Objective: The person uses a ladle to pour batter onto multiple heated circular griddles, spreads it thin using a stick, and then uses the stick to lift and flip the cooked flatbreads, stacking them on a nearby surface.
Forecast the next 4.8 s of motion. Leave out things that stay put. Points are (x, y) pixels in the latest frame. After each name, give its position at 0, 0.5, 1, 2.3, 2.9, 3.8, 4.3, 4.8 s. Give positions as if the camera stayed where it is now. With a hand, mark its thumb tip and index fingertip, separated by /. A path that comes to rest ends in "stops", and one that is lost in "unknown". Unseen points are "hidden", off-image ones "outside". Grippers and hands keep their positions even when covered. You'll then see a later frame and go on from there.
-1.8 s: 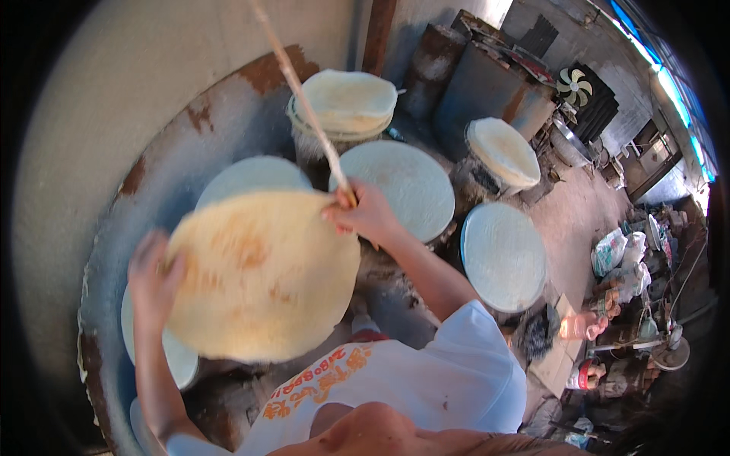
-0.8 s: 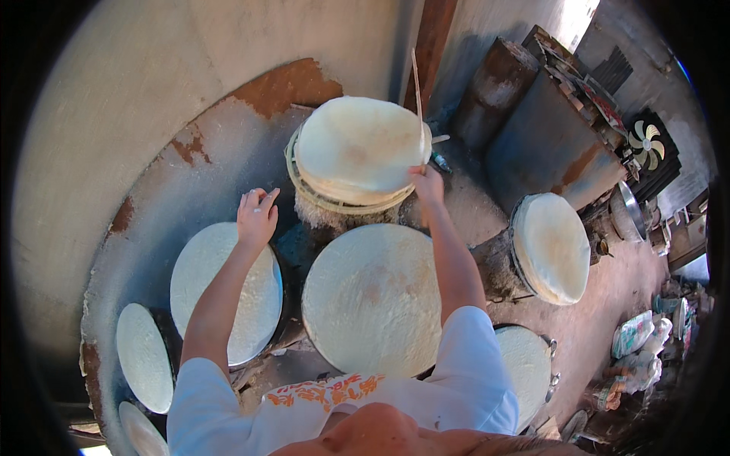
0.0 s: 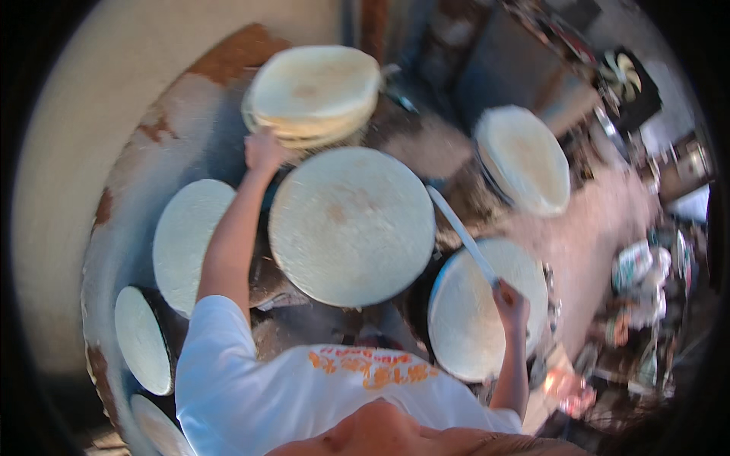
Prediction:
long flat wooden stick: (464, 237) (447, 186) (405, 136) (364, 129) (515, 203) (481, 298) (399, 334) (352, 279)
thin round flatbread with brown patch: (351, 226) (351, 226) (358, 227) (346, 230) (363, 273) (363, 216) (356, 226) (356, 226)
left hand: (277, 142)/(272, 129) (298, 166)/(301, 158) (318, 152)/(322, 145) (328, 160)/(327, 155) (316, 247)/(322, 241) (308, 175)/(304, 150) (319, 313)/(327, 297) (293, 304)/(298, 291)
right hand: (497, 293)/(503, 281) (488, 233)/(492, 227) (425, 200)/(432, 193) (427, 220)/(434, 206) (437, 283)/(452, 260) (428, 341)/(429, 351) (383, 392)/(395, 387) (359, 348)/(369, 332)

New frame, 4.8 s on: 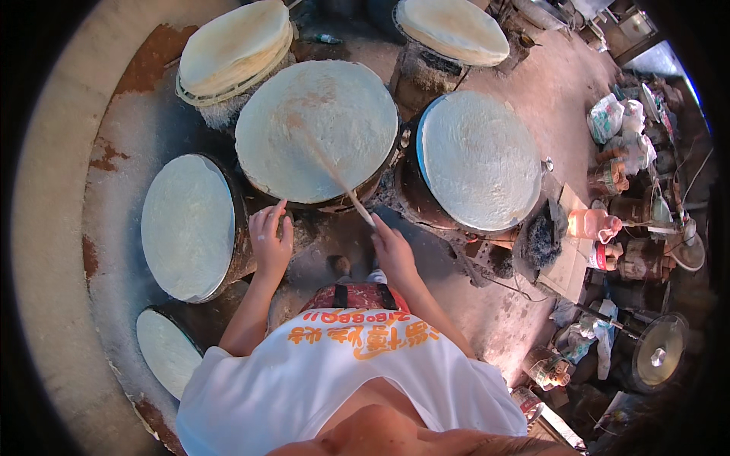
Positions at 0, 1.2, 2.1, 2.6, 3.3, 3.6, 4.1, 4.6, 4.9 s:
long flat wooden stick: (336, 174) (555, 204) (560, 212) (564, 202) (553, 179) (547, 156) (533, 109) (495, 102) (266, 149)
thin round pale flatbread: (480, 160) (480, 160) (518, 142) (536, 105) (453, 20) (462, 26) (455, 26) stops
dark metal scraper: (555, 219) (555, 219) (555, 219) (555, 219) (555, 219) (555, 219) (559, 218) (563, 217) (458, 160)
left hand: (289, 219)/(288, 200) (437, 202)/(434, 205) (488, 163)/(496, 161) (522, 63)/(522, 57) (409, 6)/(403, 8) (417, 28)/(410, 27) (535, 204)/(537, 199) (527, 210)/(521, 199) (386, 208)/(377, 194)
right hand: (374, 240)/(376, 220) (534, 258)/(538, 249) (540, 262)/(543, 254) (546, 248)/(546, 242) (532, 224)/(535, 220) (527, 202)/(531, 199) (551, 178)/(551, 177) (559, 233)/(567, 220) (484, 176)/(479, 159)

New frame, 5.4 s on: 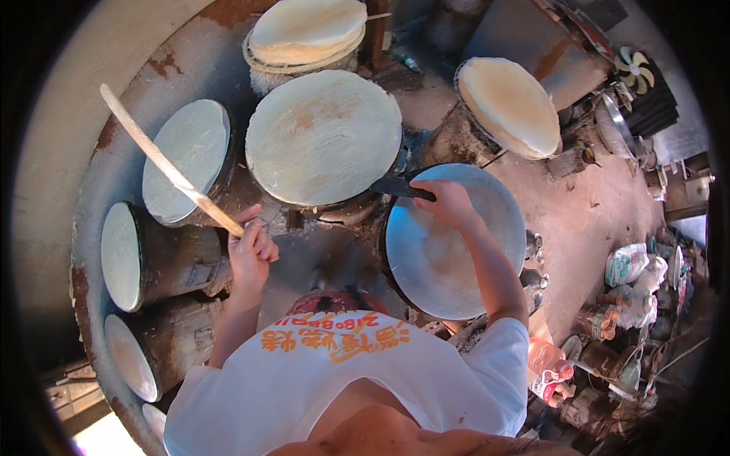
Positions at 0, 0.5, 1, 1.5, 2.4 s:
long flat wooden stick: (169, 169) (150, 150) (277, 116) (368, 126) outside
thin round flatbread with brown patch: (323, 137) (323, 137) (323, 137) (326, 130) (359, 68)
dark metal scraper: (399, 189) (330, 213) (299, 220) (327, 224) (435, 158)
left hand: (256, 219)/(258, 206) (243, 218)/(242, 206) (254, 209)/(256, 193) (276, 170)/(273, 160) (338, 11)/(334, 2)
right hand: (418, 201)/(415, 184) (351, 227)/(348, 211) (306, 243)/(314, 226) (320, 255)/(334, 232) (413, 154)/(433, 147)

